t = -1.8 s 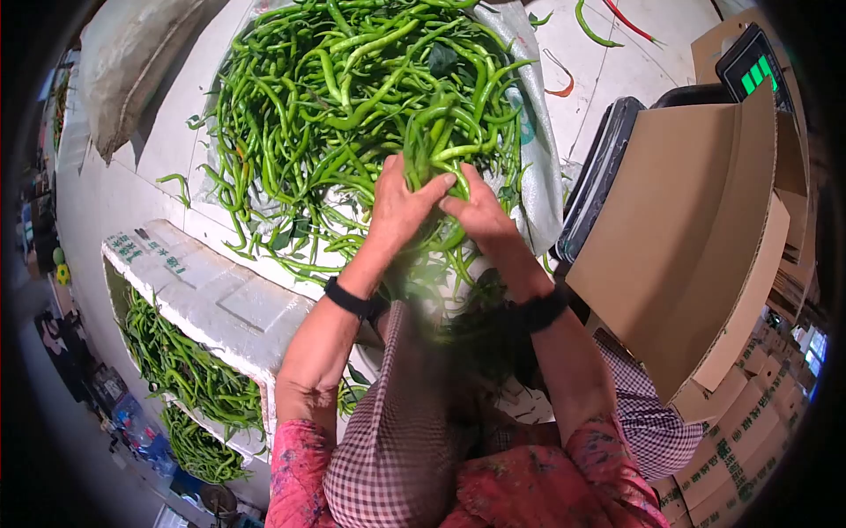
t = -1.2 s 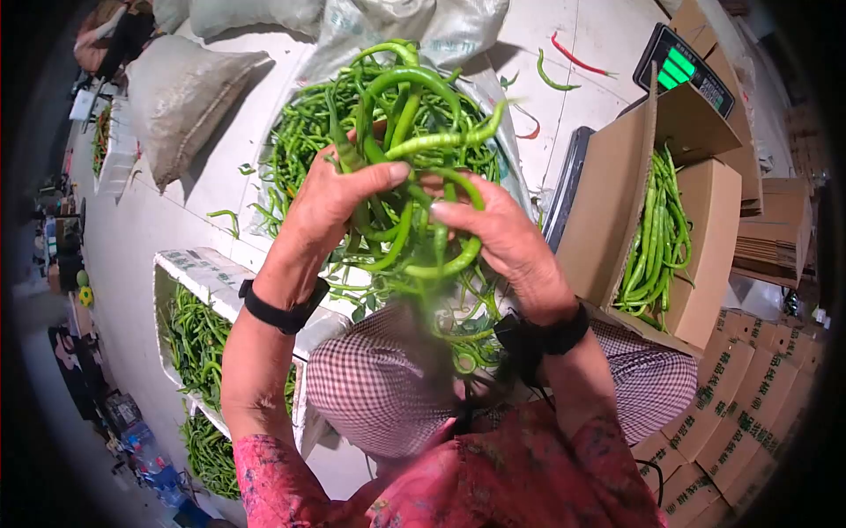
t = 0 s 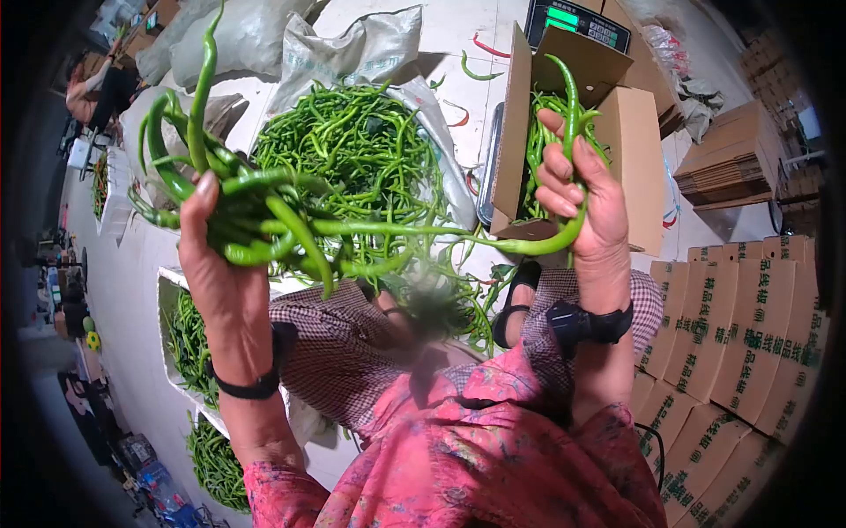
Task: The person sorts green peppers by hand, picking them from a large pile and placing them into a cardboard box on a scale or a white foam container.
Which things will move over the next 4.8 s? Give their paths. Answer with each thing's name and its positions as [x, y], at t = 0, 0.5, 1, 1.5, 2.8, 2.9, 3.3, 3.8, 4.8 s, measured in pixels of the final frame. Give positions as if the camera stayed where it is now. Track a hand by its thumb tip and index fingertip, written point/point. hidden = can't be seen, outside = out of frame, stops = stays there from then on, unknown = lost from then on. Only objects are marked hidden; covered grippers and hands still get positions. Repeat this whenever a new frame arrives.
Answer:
bunch of green peppers: [245, 211] [349, 260] [397, 265] [361, 253] [361, 267] [358, 268] [392, 253] [412, 260] [427, 262]
hook-shaped green pepper: hidden [300, 218] [360, 242] [436, 287] hidden hidden hidden hidden hidden
small bunch of green peppers: hidden hidden hidden hidden hidden hidden hidden [489, 261] [454, 226]
left hand: [206, 179]/[224, 160] [319, 238]/[341, 198] [402, 264]/[400, 223] [358, 234]/[348, 212] [328, 249]/[344, 205] [331, 246]/[342, 206] [392, 246]/[402, 215] [415, 257]/[425, 226] [434, 257]/[434, 233]
right hand: [584, 137]/[543, 117] [575, 143]/[573, 117] [425, 243]/[424, 238] [551, 267]/[549, 261] [477, 289]/[478, 289] [481, 297]/[478, 294] [407, 275]/[425, 259] [462, 212]/[442, 220] [423, 248]/[420, 221]

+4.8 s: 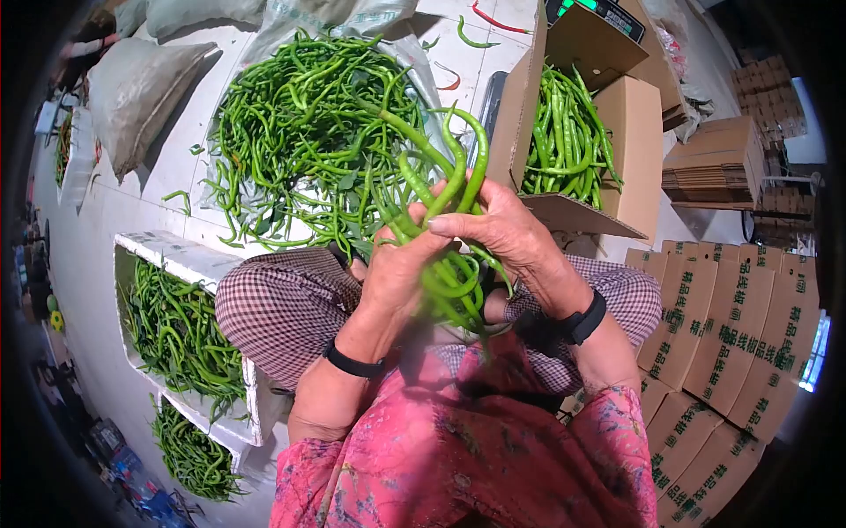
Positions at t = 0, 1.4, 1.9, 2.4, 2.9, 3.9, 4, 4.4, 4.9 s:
bunch of green peppers: [439, 231] [391, 245] [390, 241] [411, 246] [414, 240] [432, 233] [438, 232] [443, 228] [442, 222]
small bunch of green peppers: [473, 191] [486, 128] [579, 148] [623, 162] [680, 146] [596, 141] [592, 142] [637, 119] [588, 117]
left hand: [448, 226]/[446, 198] [392, 218]/[401, 197] [376, 207]/[386, 189] [394, 208]/[403, 190] [401, 206]/[409, 187] [429, 206]/[429, 195] [438, 205]/[436, 194] [445, 204]/[441, 193] [447, 201]/[442, 189]
right hand: [440, 215]/[431, 182] [469, 156]/[477, 112] [609, 181]/[539, 125] [640, 162]/[592, 124] [696, 143]/[670, 106] [591, 143]/[606, 135] [577, 150]/[593, 139] [625, 117]/[622, 120] [578, 150]/[574, 127]

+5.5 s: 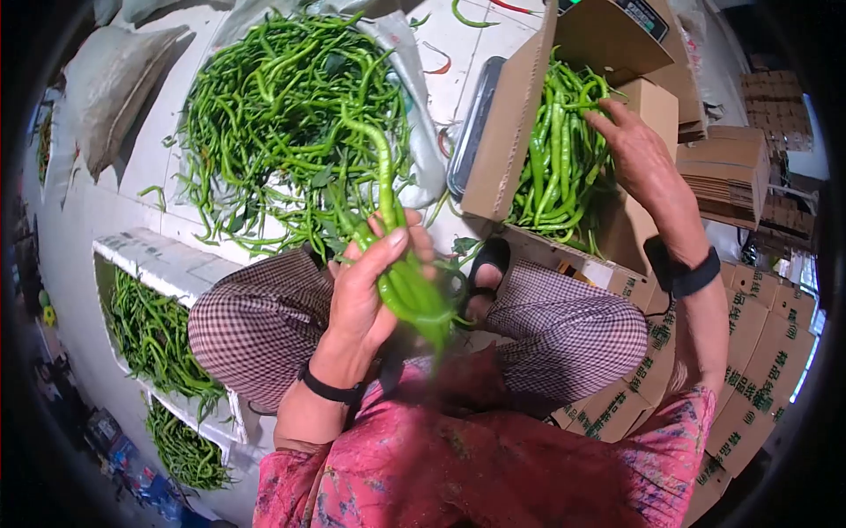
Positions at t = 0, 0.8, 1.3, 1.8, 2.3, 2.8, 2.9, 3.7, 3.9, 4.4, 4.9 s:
bunch of green peppers: [399, 264] [383, 287] [401, 289] [367, 278] [413, 290] [434, 278] [437, 277] [477, 276] [479, 283] [474, 274] [413, 246]
short green pepper: hidden hidden [425, 283] [477, 291] hidden hidden hidden hidden hidden hidden hidden
left hand: [395, 235]/[410, 215] [381, 254]/[393, 226] [389, 265]/[406, 219] [343, 222]/[351, 202] [394, 250]/[406, 220] [419, 247]/[419, 224] [423, 251]/[420, 225] [413, 253]/[428, 238] [414, 257]/[431, 240] [428, 298]/[434, 274] [424, 255]/[422, 222]
right hand: [624, 143]/[599, 115] [447, 319]/[445, 287] [443, 323]/[449, 313] [504, 316]/[509, 300] [423, 317]/[406, 305] [443, 278]/[424, 269] [451, 280]/[429, 270] [489, 278]/[451, 240] [493, 277]/[452, 239] [460, 253]/[448, 230] [431, 254]/[406, 218]

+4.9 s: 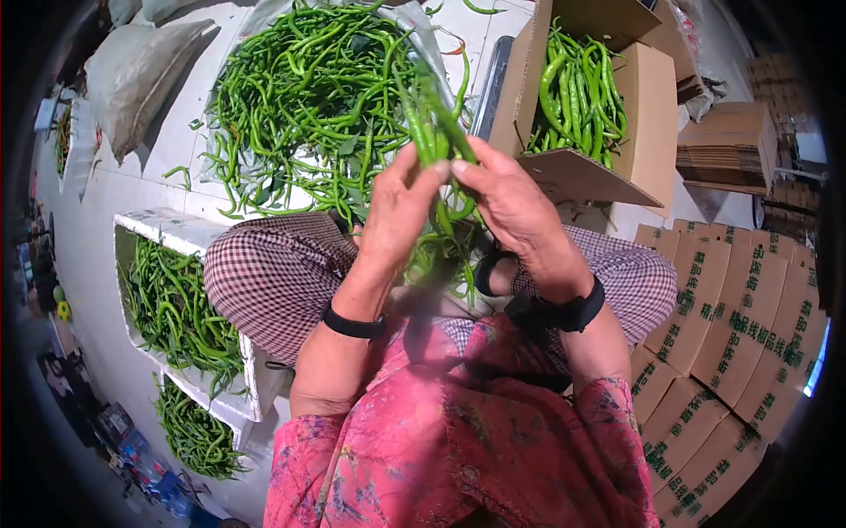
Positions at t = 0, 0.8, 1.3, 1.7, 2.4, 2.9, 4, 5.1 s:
bunch of green peppers: [439, 158] [430, 167] [413, 152] [406, 187] [481, 181] [687, 135] [581, 104] hidden
left hand: [449, 163]/[446, 143] [448, 169]/[445, 148] [444, 161]/[431, 145] [405, 137]/[420, 136] [339, 137]/[383, 115] [193, 217]/[236, 166] [318, 233]/[324, 231] [333, 122]/[331, 109]
right hand: [456, 156]/[432, 135] [457, 170]/[442, 159] [475, 166]/[483, 143] [460, 150]/[458, 141] [501, 161]/[464, 132] [723, 109]/[685, 62] [642, 133]/[640, 122] [400, 166]/[412, 165]

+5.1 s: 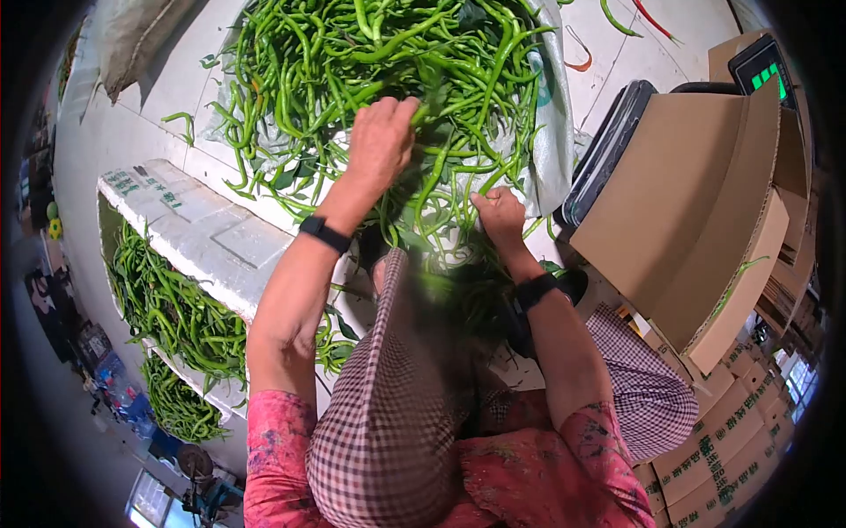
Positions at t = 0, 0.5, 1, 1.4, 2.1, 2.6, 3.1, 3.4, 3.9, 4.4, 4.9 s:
handful of long green peppers: hidden [502, 188] [522, 188] [507, 185] [512, 217] [468, 211] [508, 211] [521, 224] [516, 234] [546, 238] [552, 234]
straight green pepper: hidden hidden [380, 120] [355, 131] hidden hidden hidden hidden hidden hidden hidden
left hand: [411, 130]/[413, 111] [440, 178]/[434, 171] [369, 143]/[384, 121] [402, 139]/[392, 124] [422, 161]/[417, 143] [450, 235]/[452, 218] [467, 241]/[469, 227] [424, 201]/[429, 187] [452, 237]/[460, 229] [436, 230]/[446, 220] [430, 238]/[427, 224]
right hand: [475, 197]/[488, 198] [481, 208]/[480, 205] [501, 202]/[501, 203] [501, 201]/[481, 191] [483, 225]/[480, 209] [454, 225]/[446, 214] [486, 227]/[487, 215] [507, 234]/[508, 220] [503, 250]/[498, 229] [533, 259]/[528, 235] [541, 250]/[535, 234]

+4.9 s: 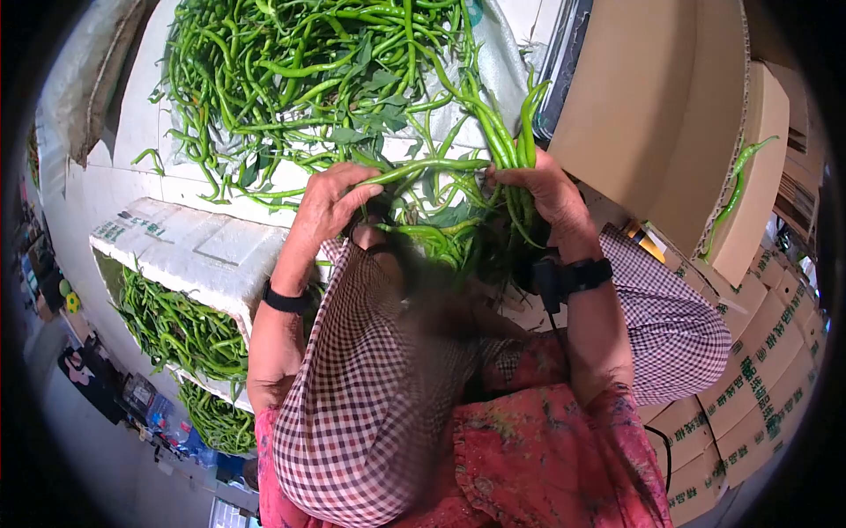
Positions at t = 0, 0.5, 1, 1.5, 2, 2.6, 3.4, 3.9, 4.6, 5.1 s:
handful of long green peppers: [513, 152] [486, 140] [485, 137] [498, 131] [498, 136] [791, 356] [657, 428] [641, 387] [612, 382] [601, 377]
slender green pepper: [412, 169] [413, 176] [420, 195] [433, 186] [442, 107] hidden hidden hidden hidden hidden
few long green peppers: hidden hidden hidden hidden hidden hidden [622, 484] [585, 449] [503, 471] [531, 423]
left hand: [377, 189]/[374, 175] [366, 196]/[375, 207] [381, 221]/[377, 245] [397, 212]/[393, 196] [455, 187]/[447, 142] unknown
right hand: [503, 171]/[495, 157] [476, 153]/[457, 131] [475, 149]/[456, 129] [491, 139]/[473, 117] [483, 189]/[458, 113] [575, 444]/[687, 368] [618, 469]/[618, 428] [618, 410]/[617, 382] [609, 400]/[597, 357] [573, 407]/[579, 362]

